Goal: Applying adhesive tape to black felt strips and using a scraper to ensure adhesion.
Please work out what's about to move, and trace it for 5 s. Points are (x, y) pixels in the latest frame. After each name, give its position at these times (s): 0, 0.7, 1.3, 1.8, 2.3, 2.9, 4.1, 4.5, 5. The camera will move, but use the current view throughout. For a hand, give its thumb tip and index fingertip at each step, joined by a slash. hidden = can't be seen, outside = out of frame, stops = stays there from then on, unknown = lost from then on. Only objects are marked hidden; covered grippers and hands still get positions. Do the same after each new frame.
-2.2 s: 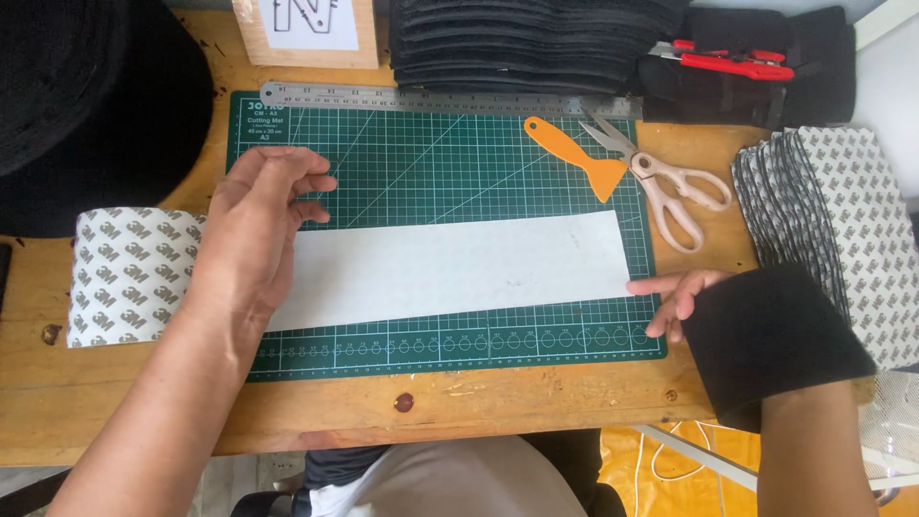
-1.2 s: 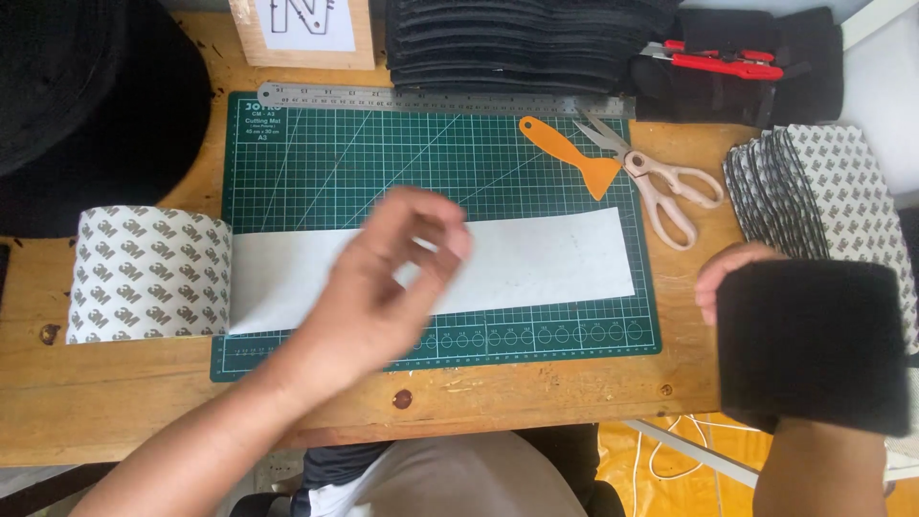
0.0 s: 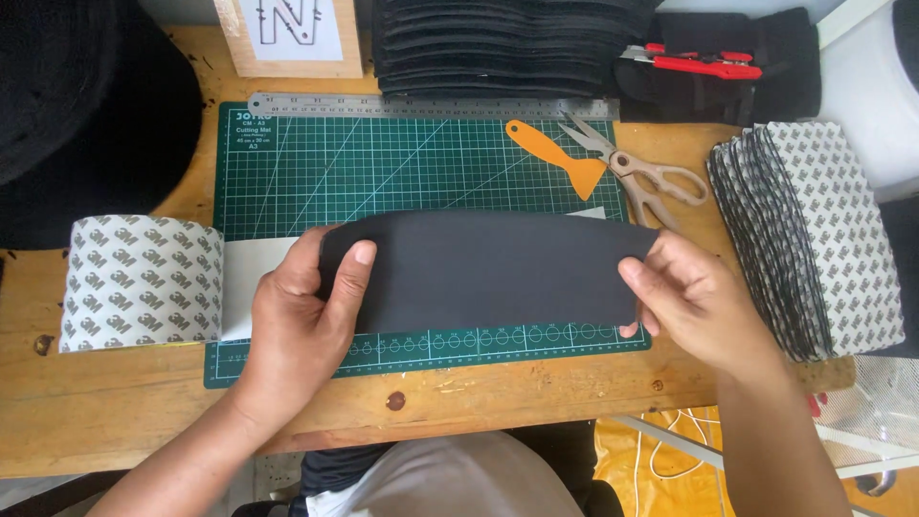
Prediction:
black felt strip: (488, 273) (485, 260) (508, 264) (498, 244) (498, 240) (496, 237) (498, 229) (487, 144) (447, 198)
left hand: (364, 254)/(357, 252) (366, 271)/(322, 296) (341, 297)/(367, 259) (348, 284)/(361, 244) (360, 270)/(353, 249) (352, 261)/(343, 249) (360, 270)/(347, 258) (417, 250)/(376, 150) (444, 239)/(448, 182)
right hand: (625, 272)/(648, 295) (621, 271)/(623, 260) (671, 258)/(676, 231) (646, 249)/(670, 224) (641, 233)/(658, 230) (615, 245)/(631, 242) (638, 225)/(643, 215) (616, 145)/(625, 130) (502, 229)/(509, 210)

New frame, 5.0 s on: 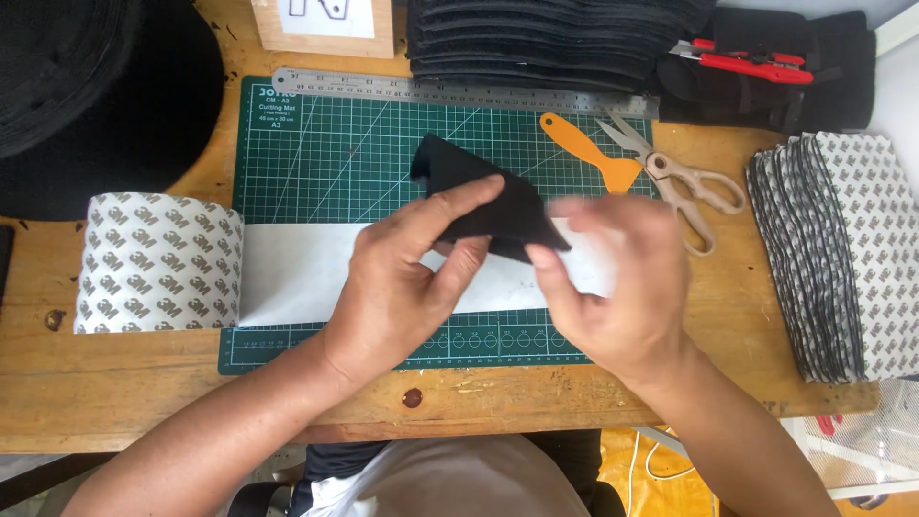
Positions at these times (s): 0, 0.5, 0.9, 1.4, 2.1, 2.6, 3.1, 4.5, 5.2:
black felt strip: (488, 198) (536, 172) (509, 183) (510, 232) (514, 259) (517, 260) stops
left hand: (481, 241)/(491, 182) (479, 231)/(482, 161) (374, 212)/(351, 229) (382, 257)/(360, 271) (403, 293)/(377, 290) (407, 295)/(383, 285) (409, 311)/(394, 281) (407, 311)/(388, 288) (412, 303)/(394, 276)
right hand: (545, 235)/(556, 216) (572, 227)/(573, 213) (685, 187)/(697, 185) (651, 264)/(657, 248) (646, 283)/(656, 274) (650, 293)/(651, 277) (651, 301)/(648, 272) (644, 298)/(645, 259) (645, 299)/(650, 256)

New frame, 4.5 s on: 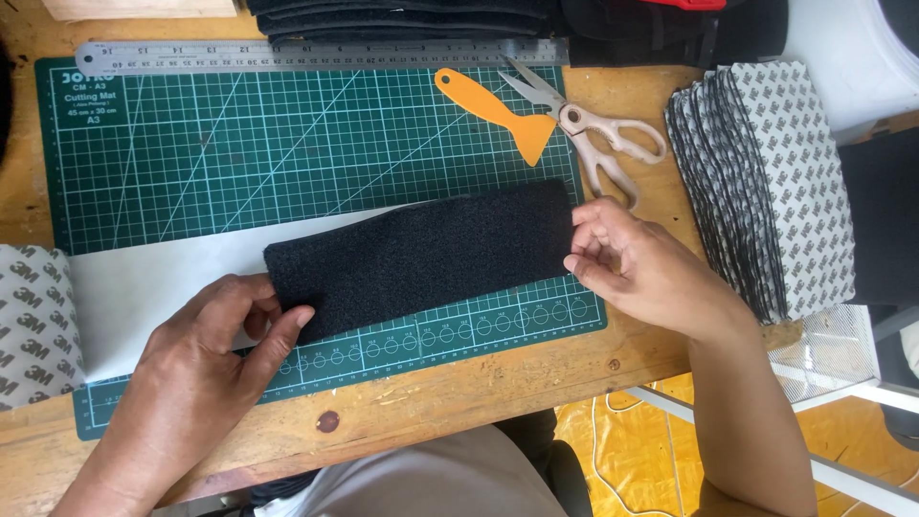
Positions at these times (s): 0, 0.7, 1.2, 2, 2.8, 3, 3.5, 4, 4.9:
right hand: (569, 269)/(568, 225) (571, 269)/(573, 222) (574, 270)/(581, 243) (572, 272)/(575, 234) (570, 271)/(571, 232) (571, 272)/(572, 237) (570, 269)/(576, 238) stops

